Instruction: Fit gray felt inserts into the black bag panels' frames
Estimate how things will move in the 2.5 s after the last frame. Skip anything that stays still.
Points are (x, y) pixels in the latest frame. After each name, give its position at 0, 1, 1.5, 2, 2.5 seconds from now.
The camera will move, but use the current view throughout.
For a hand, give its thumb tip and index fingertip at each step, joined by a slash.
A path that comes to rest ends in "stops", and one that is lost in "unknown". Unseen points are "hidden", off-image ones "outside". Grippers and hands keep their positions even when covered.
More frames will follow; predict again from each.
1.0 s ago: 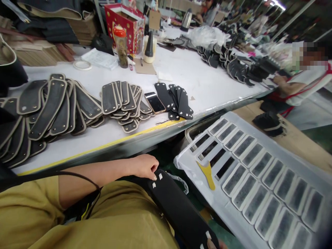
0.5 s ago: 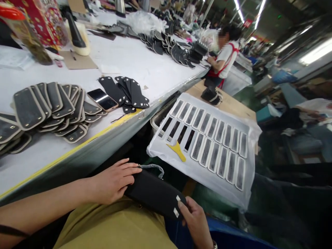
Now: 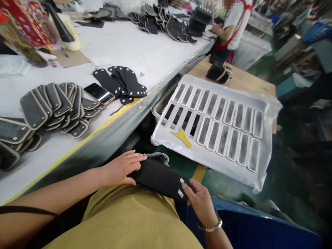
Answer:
black oblong panel insert with white tabs: (158, 178) (157, 180) (137, 170) (143, 170) (156, 179)
left hand: (135, 183)/(136, 172) (132, 183)/(133, 169) (133, 181)/(139, 162) (131, 183)/(131, 168) (131, 183)/(132, 170)
right hand: (183, 183)/(187, 192) (186, 184)/(184, 194) (136, 158)/(140, 168) (157, 160)/(160, 169) (184, 186)/(188, 198)

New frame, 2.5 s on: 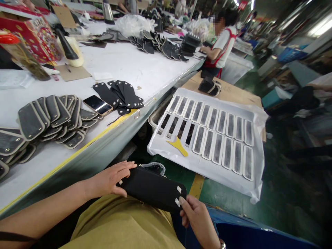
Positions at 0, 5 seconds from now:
black oblong panel insert with white tabs: (151, 189) (143, 183)
left hand: (126, 194)/(126, 181) (115, 173)/(110, 178)

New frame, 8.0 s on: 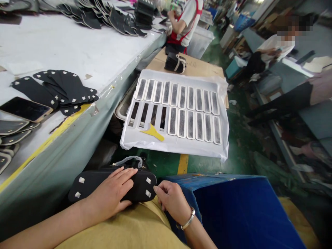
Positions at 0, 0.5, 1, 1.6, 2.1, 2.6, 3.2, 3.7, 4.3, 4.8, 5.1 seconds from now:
black oblong panel insert with white tabs: (110, 181) (111, 185) (110, 184) (112, 186) (112, 184) (111, 183) (113, 181) (113, 182) (114, 179) (114, 180) (117, 197)
left hand: (129, 198)/(132, 190) (142, 197)/(145, 188) (142, 199)/(153, 187) (141, 200)/(154, 188) (140, 199)/(153, 187) (141, 198)/(153, 185) (143, 197)/(153, 184) (142, 200)/(153, 186) (150, 178)/(152, 176) (150, 178)/(152, 177) (137, 181)/(140, 171)
right hand: (156, 186)/(159, 197) (156, 186)/(158, 196) (163, 187)/(165, 195) (154, 196)/(159, 202) (154, 195)/(159, 200) (154, 194)/(159, 198) (158, 190)/(161, 194) (153, 194)/(159, 197) (154, 192)/(159, 196) (156, 186)/(156, 183) (161, 191)/(165, 177)

